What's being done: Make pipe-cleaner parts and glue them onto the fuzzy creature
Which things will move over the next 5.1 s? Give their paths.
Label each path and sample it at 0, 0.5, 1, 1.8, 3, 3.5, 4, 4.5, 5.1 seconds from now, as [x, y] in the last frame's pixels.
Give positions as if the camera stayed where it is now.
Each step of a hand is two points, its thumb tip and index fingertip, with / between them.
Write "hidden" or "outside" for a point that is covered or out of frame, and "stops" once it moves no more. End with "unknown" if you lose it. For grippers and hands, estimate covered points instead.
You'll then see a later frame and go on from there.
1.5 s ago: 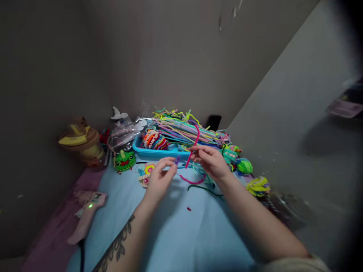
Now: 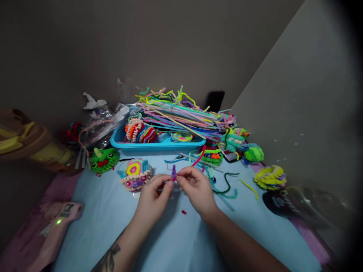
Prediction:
small purple pipe-cleaner coil: [174, 174] [174, 177] [179, 179] [178, 175] [183, 182] [182, 180] [176, 176] [174, 174] [178, 178]
magenta pipe cleaner: [196, 162] [186, 161] [182, 163] [189, 165] [186, 169] [190, 168] [192, 169] [197, 170] [177, 183]
left hand: [173, 182]/[176, 182] [174, 182]/[172, 193] [179, 188]/[176, 194] [172, 186]/[176, 182] [182, 194]/[177, 198] [181, 191]/[178, 197] [175, 189]/[178, 188] [171, 183]/[173, 188] [178, 189]/[173, 193]
right hand: [177, 177]/[179, 177] [175, 181]/[176, 177] [177, 184]/[175, 184] [176, 179]/[182, 186] [181, 189]/[177, 185] [179, 184]/[177, 186] [176, 180]/[182, 186] [177, 179]/[177, 182] [180, 179]/[178, 182]

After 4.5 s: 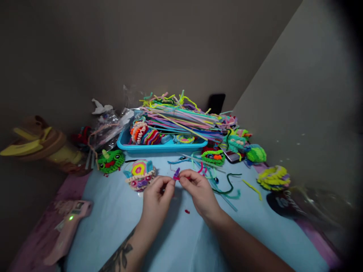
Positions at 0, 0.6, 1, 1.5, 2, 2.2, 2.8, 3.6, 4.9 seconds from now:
magenta pipe cleaner: [199, 170] [180, 183] [179, 183] [179, 182] [178, 181] [178, 181] [178, 183] [180, 181] [177, 179]
left hand: [175, 182]/[176, 187] [181, 187]/[177, 191] [178, 187]/[176, 192] [181, 185]/[178, 190] [175, 187]/[176, 183] [174, 188]/[177, 184] [177, 187]/[181, 184] [181, 183]/[179, 191] [177, 183]/[178, 186]

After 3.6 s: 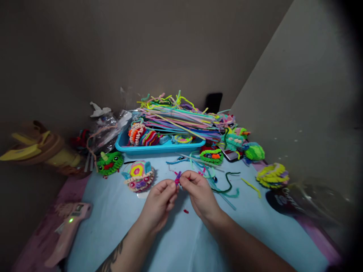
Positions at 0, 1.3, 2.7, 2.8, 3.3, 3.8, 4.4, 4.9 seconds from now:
right hand: [179, 178]/[182, 183] [178, 178]/[178, 184] [180, 180]/[178, 186] [179, 177]/[179, 185] [179, 177]/[178, 181] [179, 179]/[178, 184] [178, 178]/[177, 183] [178, 179]/[176, 179]

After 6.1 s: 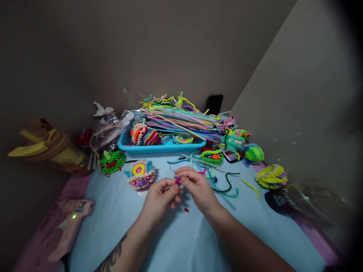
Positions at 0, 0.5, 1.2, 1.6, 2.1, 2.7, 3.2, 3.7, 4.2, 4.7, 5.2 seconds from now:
small purple pipe-cleaner coil: [178, 181] [179, 184] [185, 200] [182, 183] [177, 180] [179, 180] [181, 191] [180, 192] [182, 177] [179, 182] [179, 182]
magenta pipe cleaner: [177, 182] [179, 186] [185, 203] [182, 185] [177, 167] [181, 163] [174, 171] [173, 174] [183, 163] [179, 167] [179, 167]
left hand: [182, 184]/[181, 189] [183, 187]/[184, 195] [189, 203]/[183, 215] [186, 187]/[184, 191] [177, 186]/[178, 186] [178, 182]/[177, 185] [183, 192]/[182, 201] [180, 196]/[179, 199] [178, 183]/[178, 184] [177, 186]/[178, 191] [180, 187]/[181, 188]
right hand: [180, 177]/[176, 179] [180, 180]/[181, 187] [188, 194]/[184, 198] [185, 176]/[182, 181] [178, 180]/[178, 173] [183, 178]/[184, 176] [182, 185]/[184, 181] [180, 189]/[184, 186] [185, 175]/[187, 172] [181, 179]/[183, 177] [181, 177]/[182, 174]

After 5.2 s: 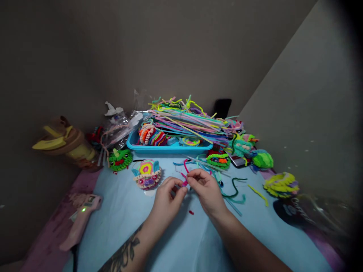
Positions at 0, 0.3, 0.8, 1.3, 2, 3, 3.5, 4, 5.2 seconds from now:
small purple pipe-cleaner coil: [185, 183] [184, 182] [187, 180] [178, 178] [178, 179] [174, 178] [173, 178] [158, 174] [181, 183]
magenta pipe cleaner: [186, 168] [183, 169] [189, 169] [179, 164] [180, 163] [171, 164] [170, 165] [152, 158] [180, 168]
small metal scissors: hidden hidden hidden hidden hidden hidden hidden [299, 53] [178, 179]
left hand: [186, 188]/[187, 190] [186, 187]/[183, 194] [190, 188]/[185, 182] [182, 182]/[179, 175] [183, 183]/[183, 179] [178, 182]/[177, 180] [177, 183]/[176, 180] [159, 177]/[161, 172] [184, 186]/[187, 187]
right hand: [187, 178]/[189, 176] [186, 179]/[186, 173] [188, 179]/[188, 169] [186, 180]/[185, 171] [200, 170]/[197, 169] unknown

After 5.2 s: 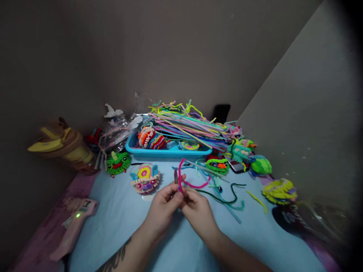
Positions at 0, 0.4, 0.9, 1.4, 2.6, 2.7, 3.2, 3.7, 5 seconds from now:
small purple pipe-cleaner coil: [181, 189] [165, 183] [171, 181] [175, 184] [173, 180] [175, 182] [178, 185] [174, 183] [174, 182]
magenta pipe cleaner: [180, 173] [164, 162] [181, 170] [188, 178] [173, 180] [175, 182] [178, 185] [174, 183] [174, 182]
small metal scissors: [177, 184] [187, 192] [182, 203] [183, 204] [179, 201] [179, 202] [186, 206] [185, 200] [187, 181]
left hand: [183, 192]/[187, 193] [168, 184]/[168, 181] [167, 184]/[169, 181] [171, 187]/[174, 184] [170, 183]/[173, 182] [171, 184]/[175, 183] [174, 187]/[177, 187] [171, 184]/[175, 185] [178, 187]/[173, 182]
right hand: [177, 198]/[175, 198] [180, 207]/[186, 207] [182, 230]/[178, 220] [182, 229]/[176, 219] [178, 222]/[178, 223] [175, 227]/[175, 225] [187, 226]/[173, 225] [201, 212]/[193, 229] [197, 182]/[193, 183]

